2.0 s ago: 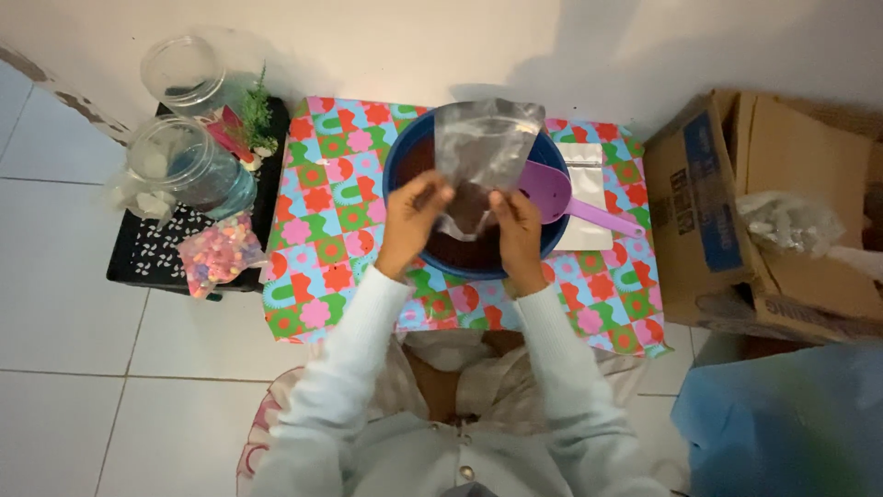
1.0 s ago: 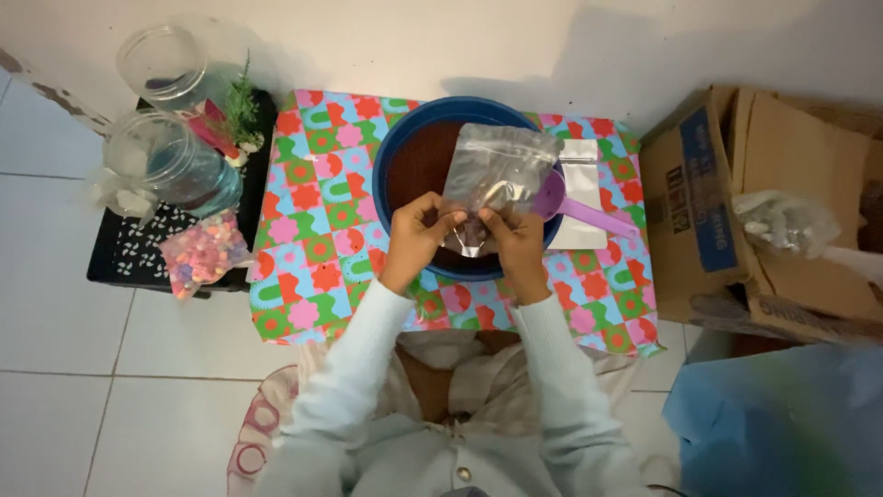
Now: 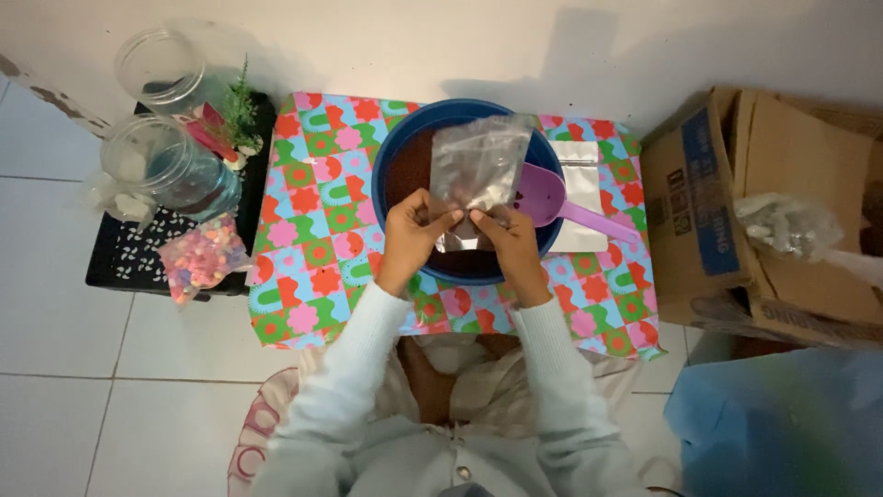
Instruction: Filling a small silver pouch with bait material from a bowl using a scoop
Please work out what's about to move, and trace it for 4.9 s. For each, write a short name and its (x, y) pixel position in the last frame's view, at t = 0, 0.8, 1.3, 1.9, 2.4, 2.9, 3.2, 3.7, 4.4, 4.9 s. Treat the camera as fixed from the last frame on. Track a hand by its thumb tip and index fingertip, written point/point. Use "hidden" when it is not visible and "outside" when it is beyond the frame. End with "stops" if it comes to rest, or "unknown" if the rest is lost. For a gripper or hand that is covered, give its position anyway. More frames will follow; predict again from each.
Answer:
silver pouch with clear front: (477, 179) (465, 173) (464, 171) (460, 172) (467, 176) (466, 179) (472, 182) (497, 194) (530, 173) (523, 178)
left hand: (458, 211)/(444, 216) (442, 196)/(434, 213) (425, 193)/(433, 225) (485, 231)/(426, 179) (476, 234)/(446, 184) (474, 238)/(438, 188) (477, 241)/(448, 188) (482, 265)/(477, 207) (460, 208)/(449, 196) (444, 206)/(450, 214)
right hand: (471, 215)/(473, 226) (447, 239)/(463, 203) (440, 247)/(477, 182) (428, 267)/(452, 197) (447, 258)/(458, 200) (485, 212)/(510, 200) (515, 195)/(520, 180) (516, 170)/(507, 133) (560, 187)/(569, 100) (564, 190)/(580, 112)

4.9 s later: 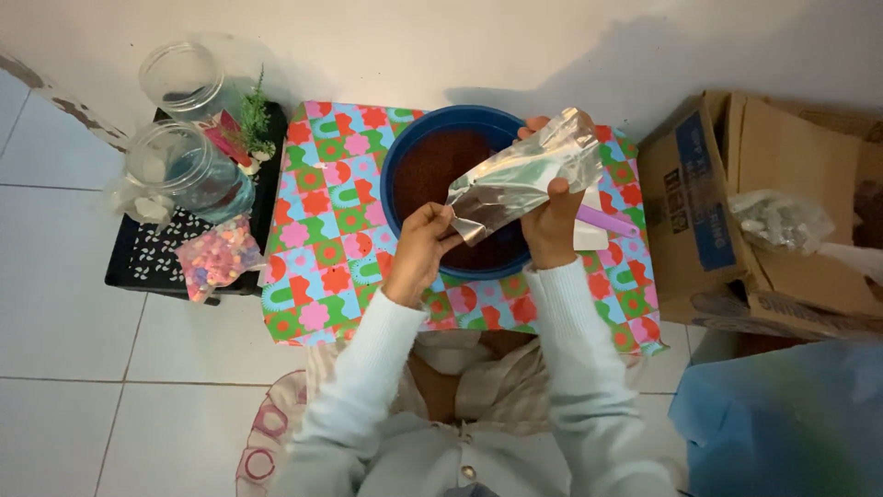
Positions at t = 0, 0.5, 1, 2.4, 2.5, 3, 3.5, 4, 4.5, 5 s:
silver pouch with clear front: (524, 177) (506, 176) (498, 173) (433, 177) (442, 174) (445, 183) (439, 216) (406, 205) (425, 221) (424, 223)
purple plastic scoop: (590, 215) (590, 215) (590, 215) (590, 215) (590, 215) (590, 215) (590, 215) (590, 215) (539, 188) (542, 182)
left hand: (449, 206)/(455, 214) (429, 201)/(437, 212) (426, 204)/(432, 211) (448, 186)/(424, 133) (456, 185)/(430, 130) (471, 196)/(434, 145) (476, 244)/(424, 176) (448, 237)/(385, 161) (455, 259)/(411, 186) (448, 260)/(416, 187)
right hand: (563, 185)/(576, 114) (562, 204)/(596, 112) (566, 156)/(580, 176) (399, 255)/(407, 230) (406, 259)/(411, 223) (415, 272)/(418, 232) (409, 287)/(398, 274) (478, 230)/(487, 202) (557, 202)/(581, 202) (563, 186)/(574, 177)

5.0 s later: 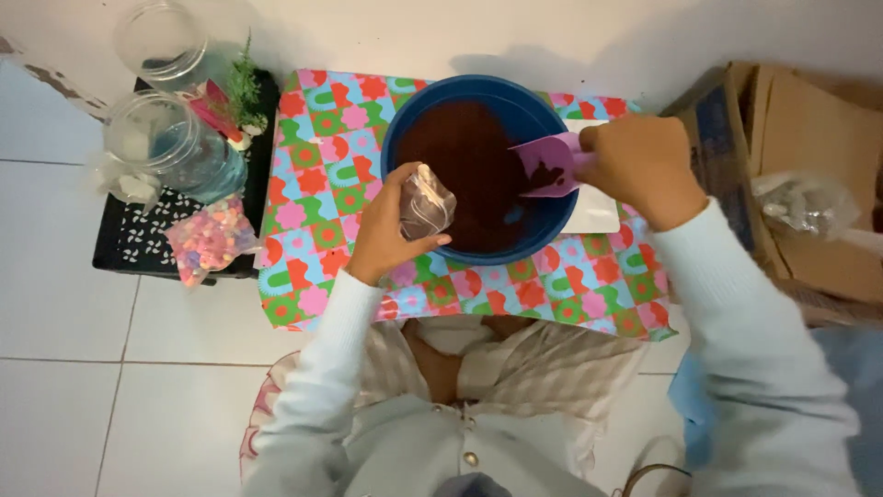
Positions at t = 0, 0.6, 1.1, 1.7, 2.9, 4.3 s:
purple plastic scoop: (556, 163) (546, 176) (550, 161) (546, 126) (553, 156) (536, 143)
left hand: (452, 244)/(418, 165) (454, 237)/(420, 161) (451, 236)/(417, 160) (446, 229)/(416, 160) stops
right hand: (575, 165)/(587, 154) (567, 193)/(573, 180) (578, 178)/(590, 158) (584, 140)/(600, 136) (599, 166)/(592, 128) (578, 143)/(565, 112)

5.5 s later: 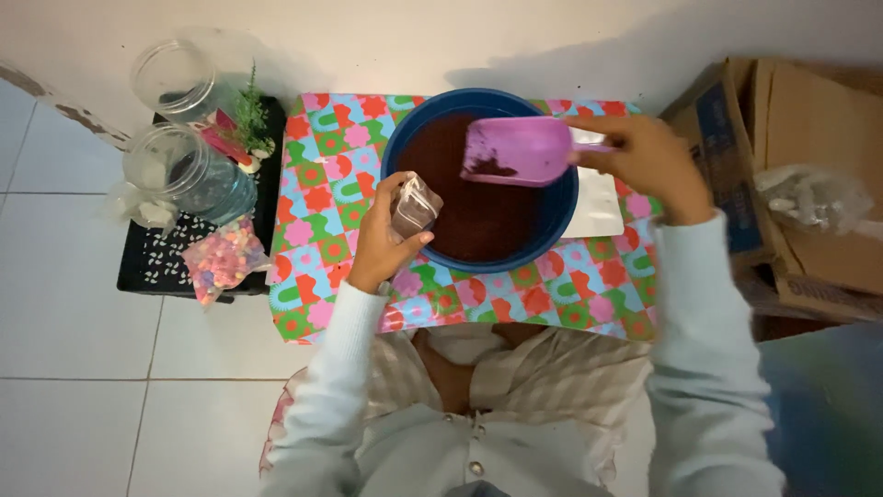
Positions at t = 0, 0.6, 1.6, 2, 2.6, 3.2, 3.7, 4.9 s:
purple plastic scoop: (534, 150) (546, 175) (542, 161) (539, 156) (524, 165) (562, 171) (535, 174) (540, 136)
right hand: (572, 157)/(564, 118) (582, 180)/(576, 148) (581, 173)/(569, 144) (577, 175)/(564, 153) (558, 180)/(541, 169) (589, 176)/(584, 145) (566, 193)/(565, 170) (575, 137)/(583, 133)

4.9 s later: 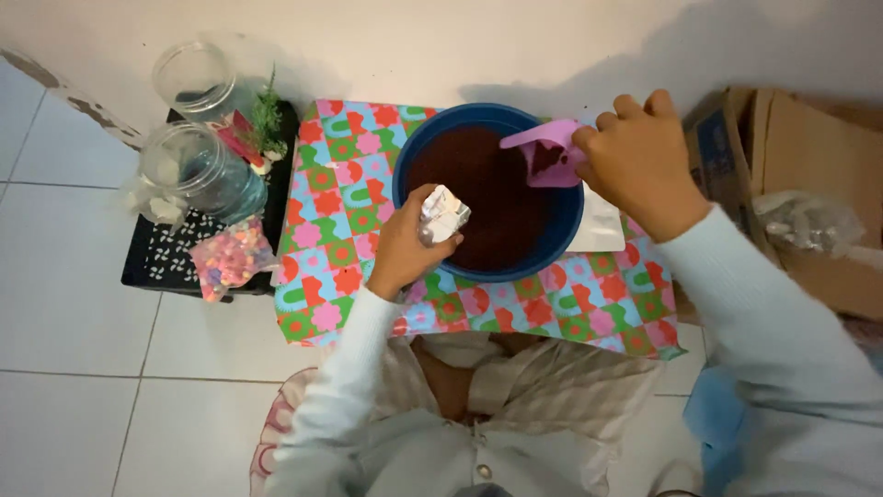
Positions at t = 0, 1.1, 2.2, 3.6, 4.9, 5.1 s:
silver pouch with clear front: (441, 217) (439, 218) (427, 217) (426, 210) (427, 218) (423, 220)
purple plastic scoop: (553, 152) (551, 215) (547, 154) (540, 159) (539, 163) (531, 172)
left hand: (458, 240)/(436, 188) (457, 241)/(432, 186) (447, 233)/(424, 182) (444, 219)/(429, 170) (444, 229)/(433, 178) (437, 225)/(434, 176)
right hand: (587, 155)/(595, 151) (568, 230)/(578, 231) (579, 173)/(590, 167) (567, 192)/(570, 203) (573, 188)/(575, 199) (564, 188)/(565, 189)

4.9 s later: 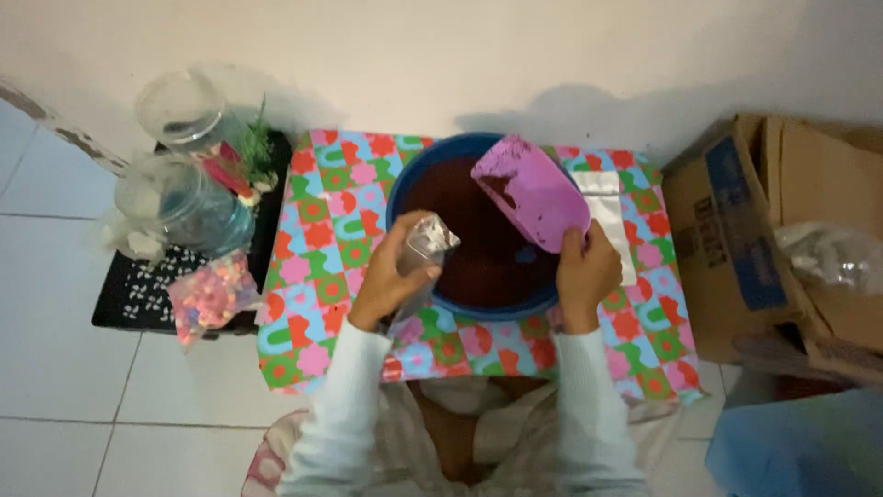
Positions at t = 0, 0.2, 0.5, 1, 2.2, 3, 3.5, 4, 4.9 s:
purple plastic scoop: (541, 200) (533, 209) (572, 208) (549, 233) (546, 222) (548, 185) (548, 231) (555, 217) (495, 205)
right hand: (577, 228)/(579, 239) (568, 228)/(569, 228) (595, 201)/(624, 210) (572, 228)/(602, 240) (574, 211)/(587, 224) (571, 179)/(571, 175) (574, 205)/(576, 226) (581, 203)/(599, 228) (537, 192)/(533, 214)

